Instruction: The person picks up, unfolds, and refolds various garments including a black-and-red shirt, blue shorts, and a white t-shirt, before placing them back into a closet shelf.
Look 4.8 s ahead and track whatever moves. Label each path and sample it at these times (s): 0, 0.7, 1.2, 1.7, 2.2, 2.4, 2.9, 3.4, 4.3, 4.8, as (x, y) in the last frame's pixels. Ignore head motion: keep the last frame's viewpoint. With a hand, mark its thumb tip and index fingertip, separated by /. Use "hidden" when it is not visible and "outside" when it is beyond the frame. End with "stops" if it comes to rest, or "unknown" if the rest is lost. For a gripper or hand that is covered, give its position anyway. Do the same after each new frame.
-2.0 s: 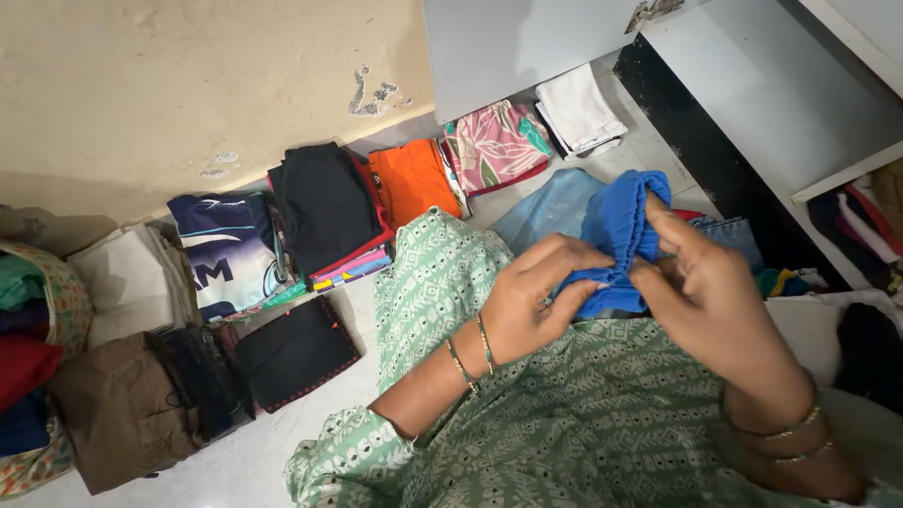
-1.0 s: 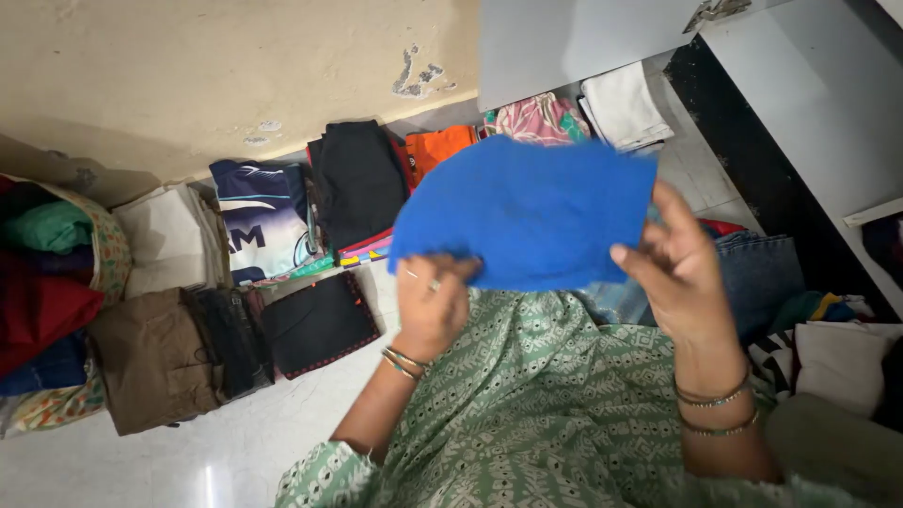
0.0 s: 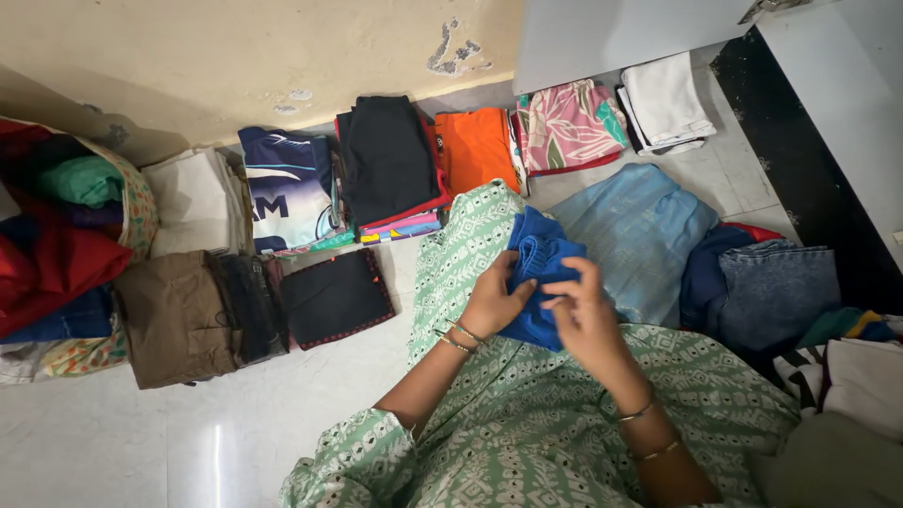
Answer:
blue shorts: (539, 279) (531, 281) (552, 286) (561, 303) (573, 145) (565, 115) (559, 101) (561, 109) stops
left hand: (535, 281)/(518, 255) (519, 283)/(492, 262) (532, 275)/(538, 249) (555, 270)/(576, 243) (534, 134)/(518, 110) (525, 108)/(507, 93) (551, 111)/(552, 88) (560, 138)/(561, 96) (553, 138)/(549, 89) (564, 139)/(552, 82)
right hand: (557, 298)/(567, 263) (565, 276)/(559, 271) (647, 265)/(586, 248) (593, 298)/(591, 279) (606, 130)/(607, 125) (592, 98)/(594, 95) (578, 92)/(589, 91) (571, 116)/(568, 85) (549, 126)/(563, 79) (591, 229)/(618, 192)

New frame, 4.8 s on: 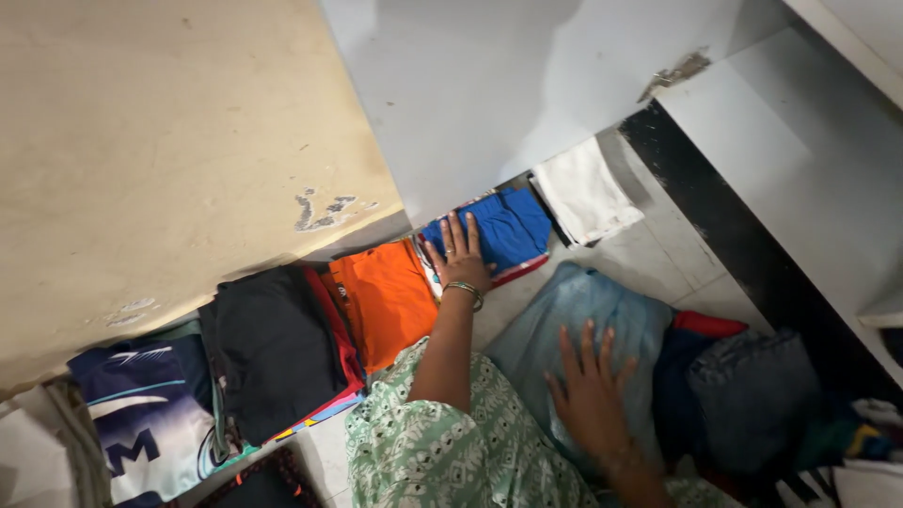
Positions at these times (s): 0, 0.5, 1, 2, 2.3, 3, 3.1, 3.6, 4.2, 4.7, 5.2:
dark navy trousers: outside outside outside outside outside outside outside outside (631, 424) (650, 437) (658, 419)
left hand: (494, 264)/(466, 212) (610, 346)/(611, 288) (618, 367)/(619, 311) (598, 363)/(600, 320) (611, 387)/(619, 346) (615, 409)/(627, 377) (615, 410)/(626, 375) (627, 430)/(624, 374) (616, 445)/(622, 392) (604, 433)/(613, 389) (634, 493)/(612, 448)
right hand: (544, 376)/(562, 329) (546, 385)/(568, 348) (540, 382)/(570, 343) (540, 408)/(561, 364) (578, 462)/(580, 438) outside outside (746, 445)/(762, 466) (701, 430)/(700, 394) (653, 497)/(648, 433) (679, 431)/(675, 428)

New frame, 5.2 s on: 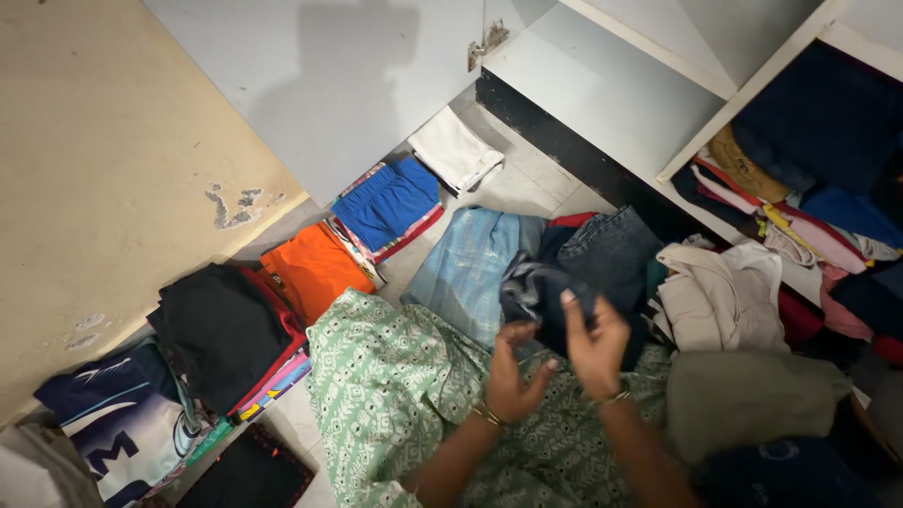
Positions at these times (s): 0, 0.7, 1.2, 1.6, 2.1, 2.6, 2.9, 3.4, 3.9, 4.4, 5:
dark navy trousers: (562, 305) (537, 312) (564, 392) (581, 321) (638, 316) (598, 241) (551, 289) (543, 285) (531, 281) (547, 294) (525, 294)
left hand: (549, 360)/(524, 330) (521, 319)/(519, 295) (527, 395)/(563, 358) (491, 322)/(503, 270) (423, 309)/(433, 257) (470, 110)/(451, 20) (446, 321)/(440, 286) (422, 385)/(409, 352) (396, 404)/(390, 364) (348, 376)/(332, 340) (494, 474)/(509, 437)
right hand: (568, 298)/(567, 300) (530, 401)/(524, 376) (616, 345)/(606, 268) (683, 281)/(677, 266) outside (777, 120)/(791, 122) (640, 320)/(642, 315) (598, 404)/(613, 396) (568, 431)/(567, 427) (513, 487)/(521, 477) (515, 473)/(509, 452)

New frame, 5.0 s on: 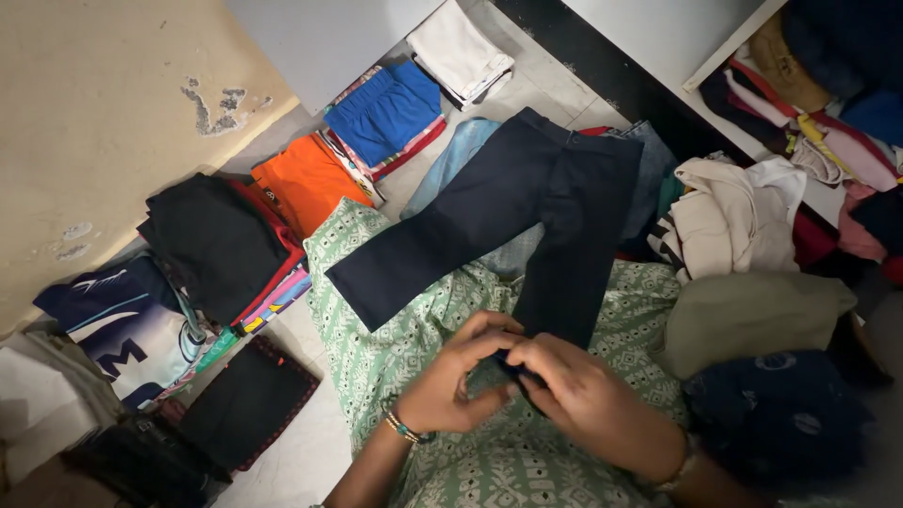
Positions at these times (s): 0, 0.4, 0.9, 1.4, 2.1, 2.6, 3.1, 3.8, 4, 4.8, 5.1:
dark navy trousers: (546, 212) (551, 216) (534, 225) (533, 222) (534, 240) (540, 241) (541, 224) (600, 204) (626, 197) (857, 32) (734, 89)
left hand: (499, 385)/(518, 351) (503, 362)/(526, 354) (482, 388)/(499, 379) (366, 267)/(344, 255) (363, 228)/(355, 210) (511, 165)/(491, 141) (543, 109)/(540, 101) (591, 235)/(647, 200) (573, 240)/(617, 229) (520, 192)/(523, 164) (391, 185)/(385, 161)
right hand: (521, 385)/(518, 364) (578, 391)/(561, 350) (562, 318)/(563, 322) (627, 206)/(629, 209) (610, 219)/(612, 212) (620, 203)/(618, 197) (635, 163)/(635, 147) (679, 152)/(689, 110) (741, 146)/(775, 92) outside outside

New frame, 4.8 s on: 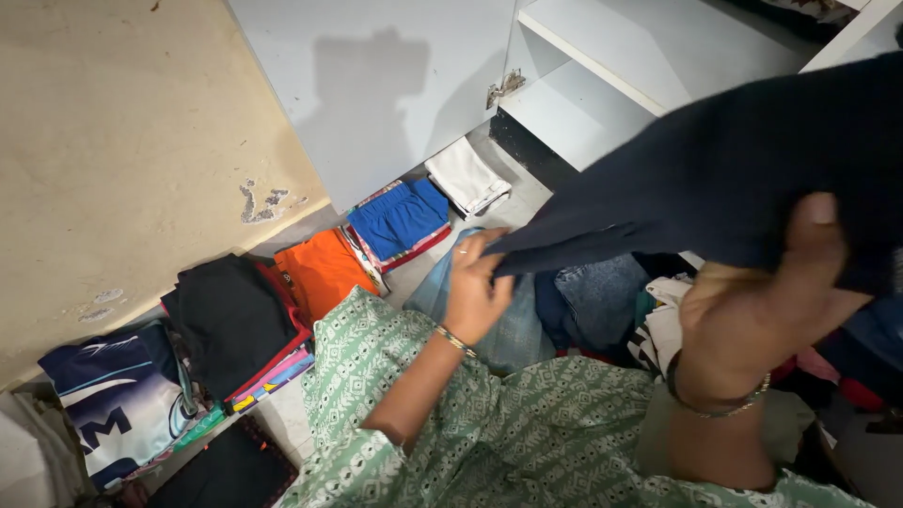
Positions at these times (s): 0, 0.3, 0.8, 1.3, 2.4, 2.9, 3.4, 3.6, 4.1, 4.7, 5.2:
dark navy trousers: (713, 176) (652, 205) (490, 314) (472, 314) (478, 317) (479, 335) (459, 326) (462, 322) (500, 323) (509, 322) (512, 324)
left hand: (508, 273)/(510, 252) (404, 267)/(402, 247) (348, 368)/(356, 359) (332, 374)/(341, 352) (334, 380)/(336, 360) (286, 327)/(282, 318) (324, 346)/(309, 331) (321, 347)/(309, 327) (408, 353)/(394, 336) (436, 372)/(419, 371) (433, 368)/(424, 369)
right hand: (794, 212)/(833, 174) (797, 214)/(816, 181) (597, 324)/(610, 308) (503, 348)/(500, 338) (541, 348)/(533, 312) (610, 299)/(611, 288) (505, 297)/(511, 271) (408, 371)/(422, 317) (451, 361)/(450, 356) (457, 360)/(460, 371) (456, 367)/(461, 366)

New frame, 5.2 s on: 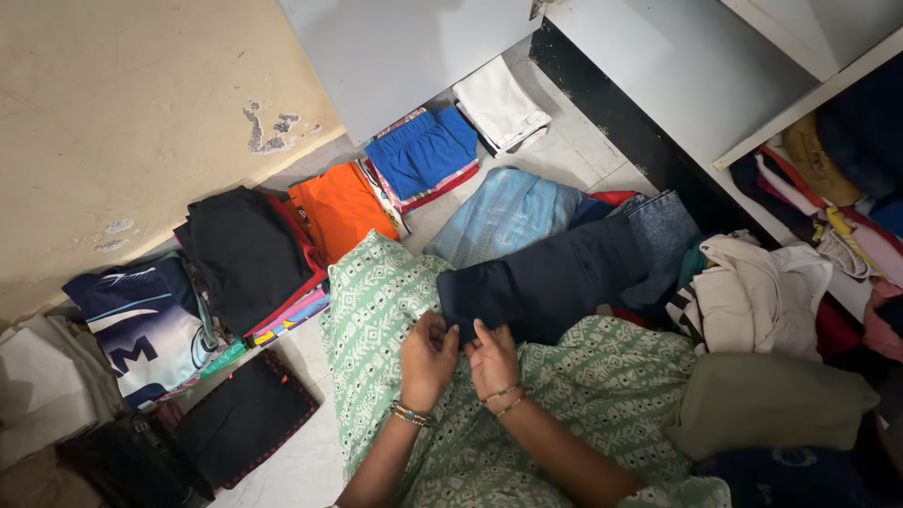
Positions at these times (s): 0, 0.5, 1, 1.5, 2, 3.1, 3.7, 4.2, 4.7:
dark navy trousers: (543, 285) (542, 281) (543, 278) (541, 276) (544, 275) (603, 275) (604, 279) (580, 306) (443, 376)
left hand: (456, 327)/(445, 327) (454, 326)/(446, 331) (461, 328)/(441, 322) (466, 341)/(440, 306) (474, 345)/(483, 318) (571, 257)/(569, 236) (584, 252)/(557, 247) (546, 297)/(526, 286) (396, 352)/(409, 334)
right hand: (479, 324)/(485, 323) (525, 336)/(519, 317) (509, 300)/(515, 294) (510, 305)/(517, 281) (522, 314)/(518, 286) (624, 281)/(612, 282) (633, 275)/(630, 287) (616, 296)/(593, 288) (482, 330)/(461, 326)

